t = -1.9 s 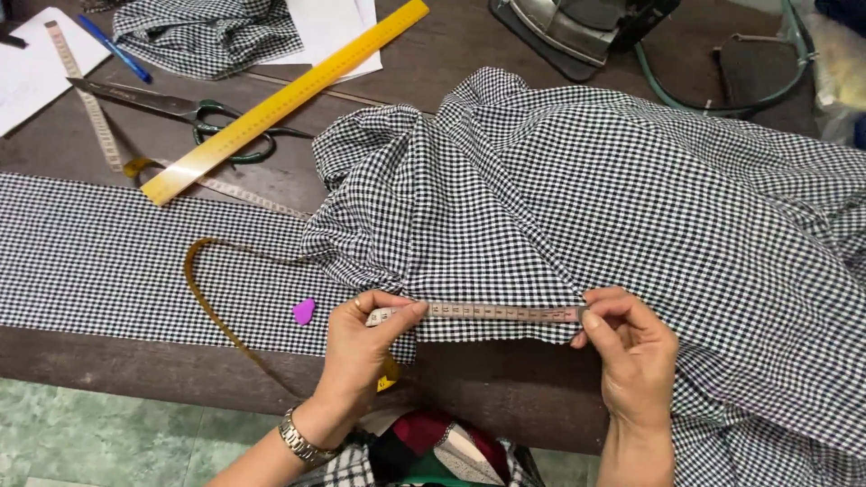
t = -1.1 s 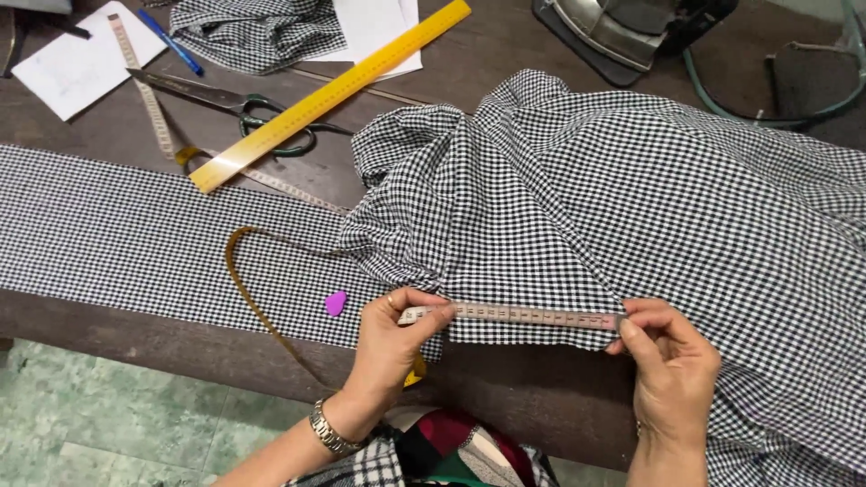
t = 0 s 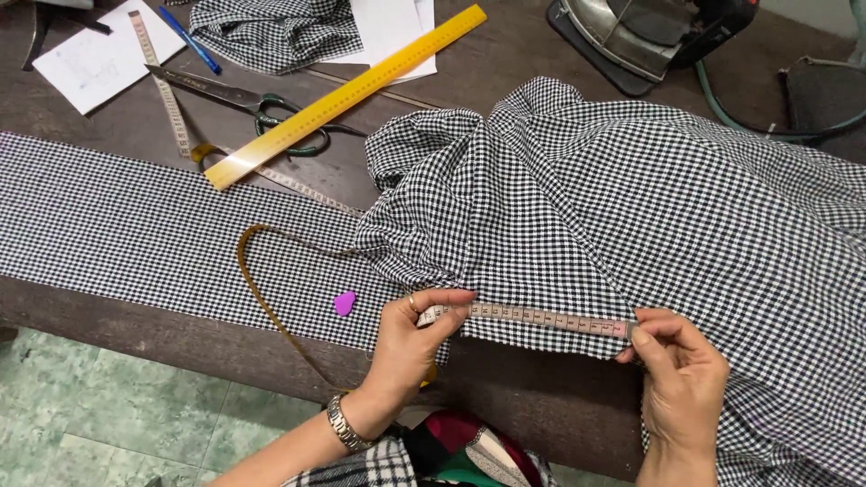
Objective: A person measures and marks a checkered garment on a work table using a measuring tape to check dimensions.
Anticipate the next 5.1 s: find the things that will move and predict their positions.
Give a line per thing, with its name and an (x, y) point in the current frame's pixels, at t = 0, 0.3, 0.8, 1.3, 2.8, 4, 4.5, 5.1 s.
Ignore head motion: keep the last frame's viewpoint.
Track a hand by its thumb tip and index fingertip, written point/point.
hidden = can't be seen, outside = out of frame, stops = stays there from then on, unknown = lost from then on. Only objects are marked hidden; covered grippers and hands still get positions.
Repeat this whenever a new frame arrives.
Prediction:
black-and-white checkered garment: (666, 237) (671, 239) (669, 242) (671, 244) (688, 244) (723, 262) (718, 269) (675, 280)
flexible measuring tape: (430, 315) (433, 312) (432, 321) (432, 328) (342, 103) (315, 120) stops
left hand: (468, 307)/(475, 298) (479, 303)/(473, 300) (472, 312)/(462, 305) (469, 322)/(469, 310) outside outside (506, 278)/(483, 247) (412, 415)/(427, 406)
right hand: (636, 330)/(636, 330) (641, 325)/(649, 323) (490, 321)/(485, 316) (476, 317)/(472, 321) (665, 363)/(662, 359) (691, 356)/(686, 340) (625, 354)/(618, 353) (574, 398)/(573, 400)

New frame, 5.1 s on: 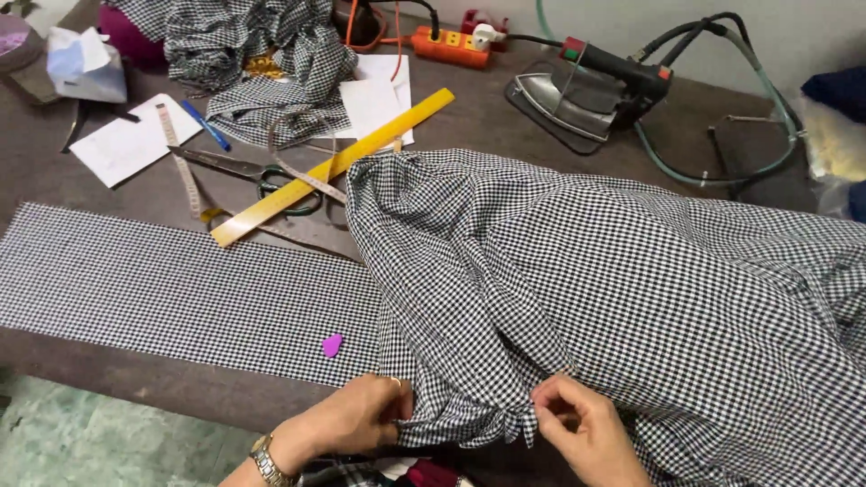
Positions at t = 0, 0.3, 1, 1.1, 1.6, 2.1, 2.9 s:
black-and-white checkered garment: (609, 298) (601, 294) (547, 291) (541, 295) (526, 295) (509, 296) (534, 304)
left hand: (389, 434)/(402, 425) (330, 376)/(347, 372) (368, 440)/(367, 433) (373, 441)/(370, 430) (346, 453)/(338, 450) (327, 451)/(338, 443) (343, 461)/(348, 456)
right hand: (535, 411)/(534, 413) (479, 420)/(477, 425) (404, 437)/(403, 442) (399, 445)/(398, 451) (368, 467)/(367, 473) (351, 465)/(352, 477) (361, 463)/(373, 470)

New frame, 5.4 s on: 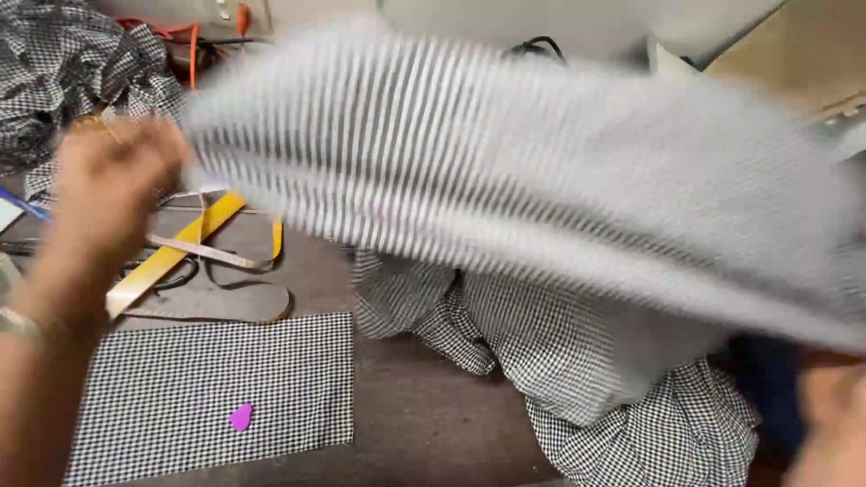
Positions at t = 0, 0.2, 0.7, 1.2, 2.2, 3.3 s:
black-and-white checkered garment: (541, 216) (516, 271) (511, 276) (488, 276) (482, 281) (541, 284)
left hand: (186, 147)/(188, 139) (243, 282)/(252, 283) (257, 303)/(261, 309) (255, 307)/(257, 307) (258, 306)/(261, 304) (227, 217)/(230, 219)
right hand: (833, 333)/(830, 299) (704, 390)/(689, 375) (710, 415)/(707, 410) (766, 322)/(761, 325) (774, 368)/(763, 378) (856, 309)/(849, 305)

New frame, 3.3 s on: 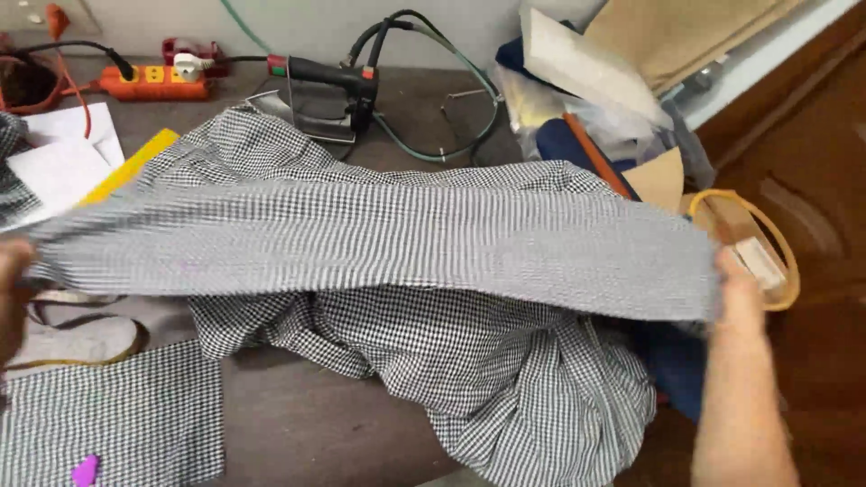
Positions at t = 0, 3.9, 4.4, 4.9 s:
black-and-white checkered garment: (406, 271) (429, 267) (407, 274) (393, 271)
left hand: (27, 245)/(34, 246) (138, 356)/(141, 356) stops

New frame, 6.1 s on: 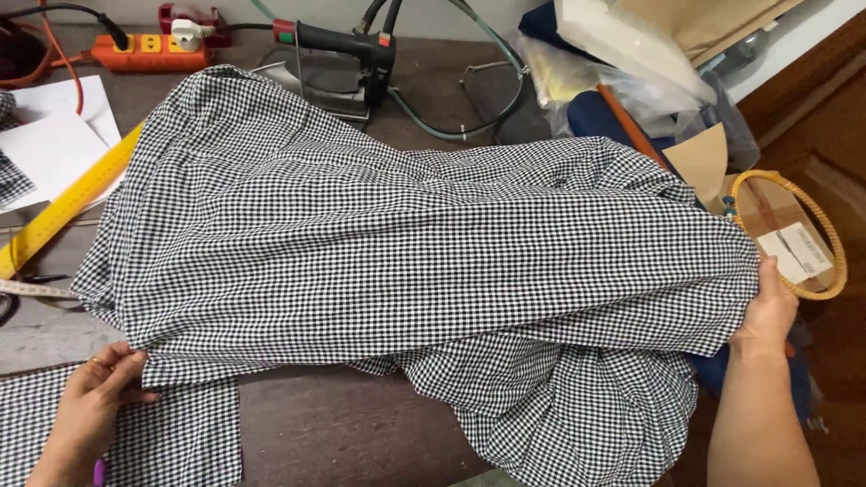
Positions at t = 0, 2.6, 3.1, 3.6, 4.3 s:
black-and-white checkered garment: (426, 264) (386, 277) (372, 285) (367, 281) (378, 283)
left hand: (140, 356)/(140, 353) (16, 394)/(25, 377) unknown

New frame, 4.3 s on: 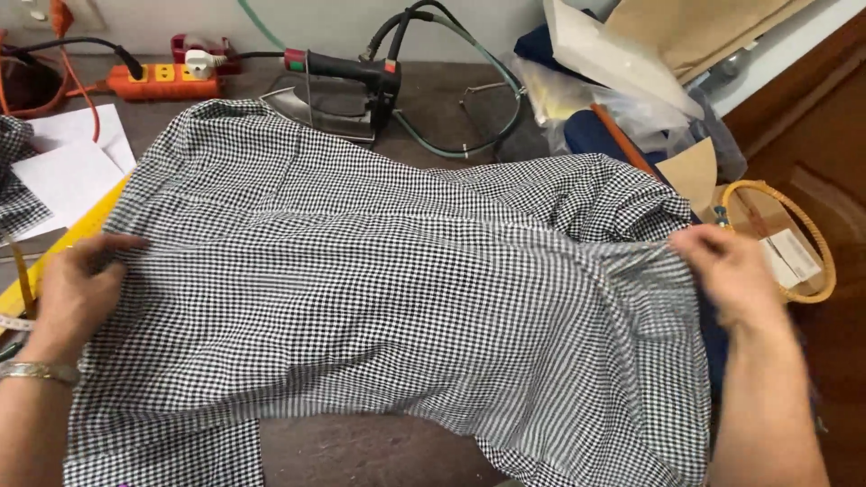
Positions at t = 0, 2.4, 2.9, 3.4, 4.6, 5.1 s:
black-and-white checkered garment: (392, 298) (408, 262) (412, 259) (399, 271) (410, 267) (386, 269)
left hand: (114, 275)/(142, 245) (100, 209)/(98, 206) (118, 213)/(109, 215) (119, 193)/(118, 196) (325, 321)/(310, 317) (267, 325)/(245, 311)

